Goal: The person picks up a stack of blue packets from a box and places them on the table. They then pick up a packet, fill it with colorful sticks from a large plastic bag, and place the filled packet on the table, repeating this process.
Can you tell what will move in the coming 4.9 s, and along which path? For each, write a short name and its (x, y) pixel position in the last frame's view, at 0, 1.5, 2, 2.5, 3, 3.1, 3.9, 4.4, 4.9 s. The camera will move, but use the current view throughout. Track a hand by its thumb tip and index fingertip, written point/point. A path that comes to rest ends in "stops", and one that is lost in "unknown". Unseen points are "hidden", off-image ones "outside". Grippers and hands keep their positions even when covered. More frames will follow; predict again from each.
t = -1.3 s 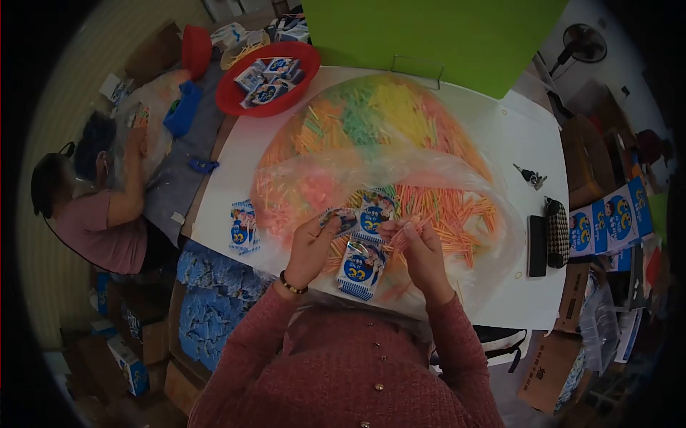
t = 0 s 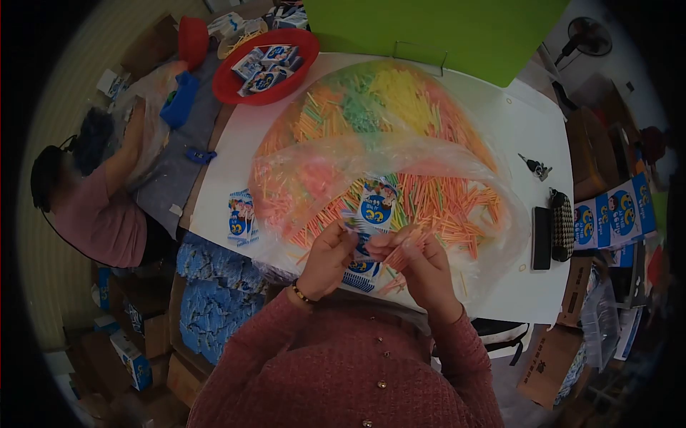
blue candy packet: (361, 242) hidden (372, 242) (386, 256) (392, 251) (393, 240) (243, 211) stops
bunch of colorful sticks: (406, 247) hidden (427, 260) (433, 244) (403, 252) hidden hidden hidden hidden
left hand: (355, 236)/(365, 226) (400, 249)/(408, 245) (381, 253)/(389, 250) (381, 262)/(392, 250) (385, 254)/(399, 241) (385, 247)/(401, 234) (240, 200)/(229, 186) (375, 208)/(358, 201) (357, 207)/(358, 197)
right hand: (414, 241)/(403, 240) (410, 269)/(417, 263) (427, 268)/(422, 258) (445, 237)/(429, 237) (395, 261)/(388, 240) (404, 254)/(400, 225) (451, 236)/(450, 228) (409, 278)/(407, 274) (392, 297)/(387, 293)

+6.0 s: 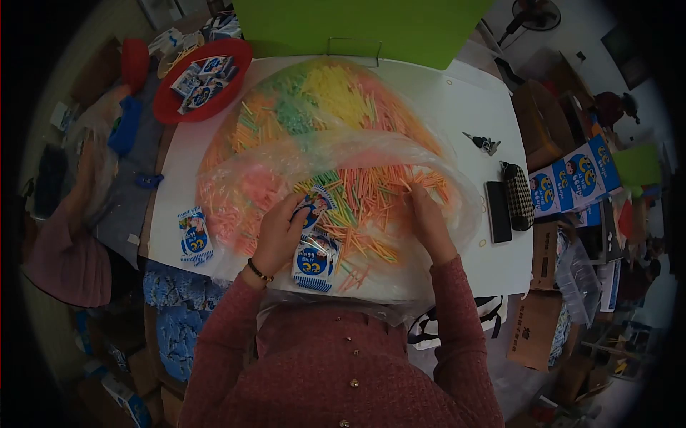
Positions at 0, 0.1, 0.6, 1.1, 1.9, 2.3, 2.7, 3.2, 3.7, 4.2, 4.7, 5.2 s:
blue candy packet: (313, 208) (314, 207) (310, 206) (312, 204) (315, 209) (326, 211) (318, 215) (306, 215) (322, 212) (335, 221) (334, 228) (330, 233)
bunch of colorful sticks: hidden hidden hidden hidden hidden hidden hidden (391, 175) (397, 186) (410, 191) (402, 192) (400, 202)
left hand: (306, 210)/(305, 200) (309, 210)/(306, 200) (299, 207)/(299, 202) (309, 206)/(314, 195) (309, 213)/(315, 201) (324, 213)/(331, 198) (316, 214)/(323, 200) (298, 214)/(305, 205) (314, 211)/(322, 203) (329, 217)/(340, 205) (328, 222)/(338, 220) (328, 228)/(336, 227)
right hand: (401, 199)/(405, 191) (392, 194)/(402, 186) (385, 192)/(393, 186) (383, 190)/(381, 186) (382, 204)/(381, 192) (375, 208)/(377, 200) (380, 187)/(387, 187) (387, 191)/(387, 177) (386, 193)/(381, 187) (410, 186)/(404, 177) (398, 189)/(393, 185) (409, 192)/(403, 186)

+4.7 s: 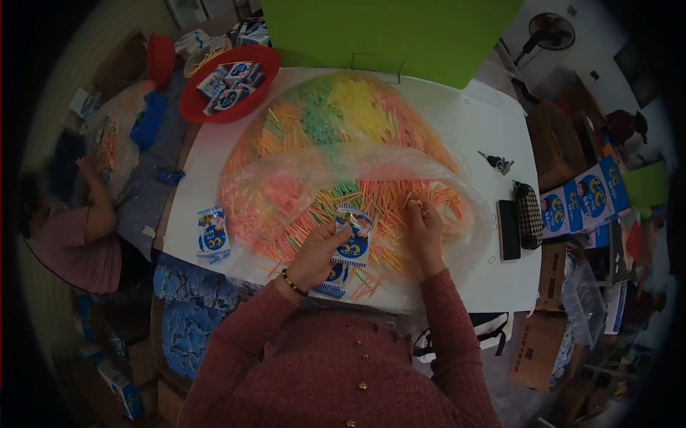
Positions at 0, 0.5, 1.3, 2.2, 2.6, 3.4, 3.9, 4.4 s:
blue candy packet: (353, 236) (348, 241) (339, 240) (348, 247) (351, 253) (341, 246) (340, 258) (348, 244)
bunch of colorful sticks: (418, 207) (417, 215) (391, 233) (379, 235) (381, 239) (393, 249) (370, 237) (363, 239)
left hand: (348, 230)/(357, 229) (348, 236)/(355, 235) (342, 239)/(349, 236) (341, 246)/(346, 244) (344, 259)/(351, 253) (344, 257)/(346, 246) (343, 266)/(347, 253) (348, 247)/(357, 235)
right hand: (415, 203)/(410, 199) (425, 206)/(420, 200) (386, 232)/(380, 227) (369, 241)/(368, 233) (375, 242)/(375, 233) (383, 250)/(380, 245) (383, 225)/(374, 224) (351, 247)/(342, 228)

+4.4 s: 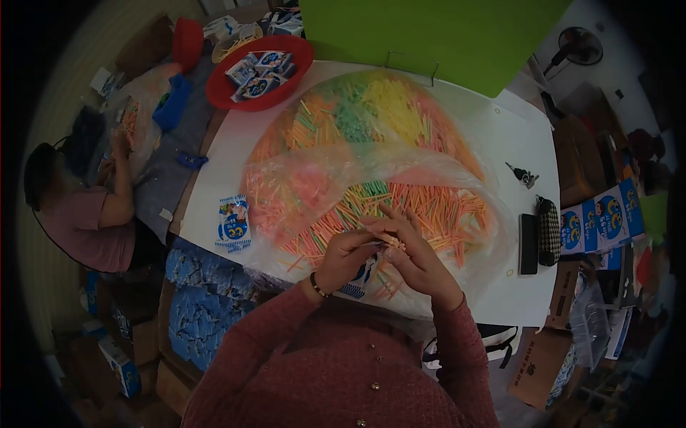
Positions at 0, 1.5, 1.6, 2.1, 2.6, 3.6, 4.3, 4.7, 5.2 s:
blue candy packet: (375, 246) (395, 243) (393, 241) (367, 219) (379, 242) (378, 230) (376, 224) (368, 245) (238, 218)
few orange sticks: hidden (452, 237) (446, 242) (418, 219) (413, 242) hidden hidden hidden hidden
left hand: (375, 249)/(384, 238) (393, 251)/(401, 236) (391, 248)/(400, 238) (373, 232)/(375, 214) (375, 246)/(388, 222) (378, 242)/(387, 224) (365, 222)/(376, 216) (370, 254)/(376, 236) (236, 209)/(229, 198)
right hand: (381, 251)/(373, 231) (442, 241)/(448, 225) (438, 245)/(445, 230) (428, 227)/(426, 222) (413, 246)/(418, 235) (397, 236)/(397, 217) (397, 239)/(405, 222) (392, 261)/(397, 249) (432, 249)/(431, 240)

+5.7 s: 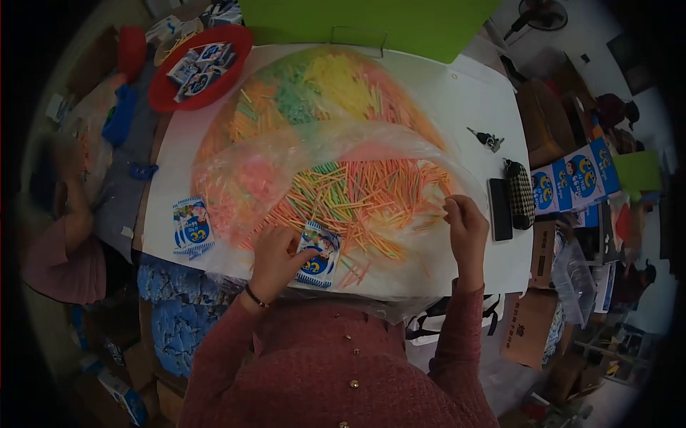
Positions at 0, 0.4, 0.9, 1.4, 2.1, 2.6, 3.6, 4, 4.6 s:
blue candy packet: (319, 253) (320, 252) (317, 250) (306, 242) (318, 238) (334, 237) (331, 228) (327, 214) (336, 210)
bunch of colorful sticks: hidden hidden (412, 192) (415, 189) (379, 225) (384, 226) (343, 222) hidden hidden
left hand: (315, 254)/(295, 248) (319, 254)/(296, 248) (311, 247)/(293, 243) (288, 229)/(287, 219) (317, 237)/(325, 231) (326, 243)/(332, 231) (335, 228)/(345, 214) (330, 215)/(337, 204) (329, 215)/(339, 200)
right hand: (446, 203)/(448, 201) (393, 186)/(409, 187) (408, 196)/(405, 190) (416, 190)/(409, 188) (379, 219)/(365, 218) (386, 223)/(377, 219) (338, 232)/(329, 217) (345, 218)/(345, 181) (341, 207)/(342, 200)

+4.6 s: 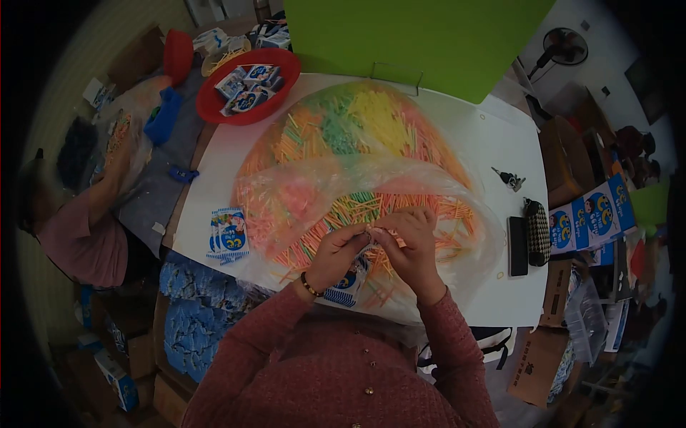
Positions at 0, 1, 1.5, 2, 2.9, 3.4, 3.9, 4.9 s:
blue candy packet: (370, 235) (368, 224) (231, 226) stops
stack of blue packets: (345, 282) (345, 282) (345, 282) (345, 266) (353, 266) (346, 278) (294, 251) (350, 276)
left hand: (363, 239)/(373, 227) (357, 229)/(366, 201) (237, 220)/(228, 198) (352, 284)/(337, 252) (348, 290)/(350, 263) (331, 279)/(327, 261) (273, 252)/(275, 223) (340, 281)/(327, 251)
right hand: (378, 233)/(379, 226) (383, 230)/(389, 227) (410, 247)/(412, 242) (410, 268)/(408, 266) (383, 285)/(383, 280) (386, 297)/(398, 265) (406, 298)/(406, 292) (424, 307)/(416, 298)

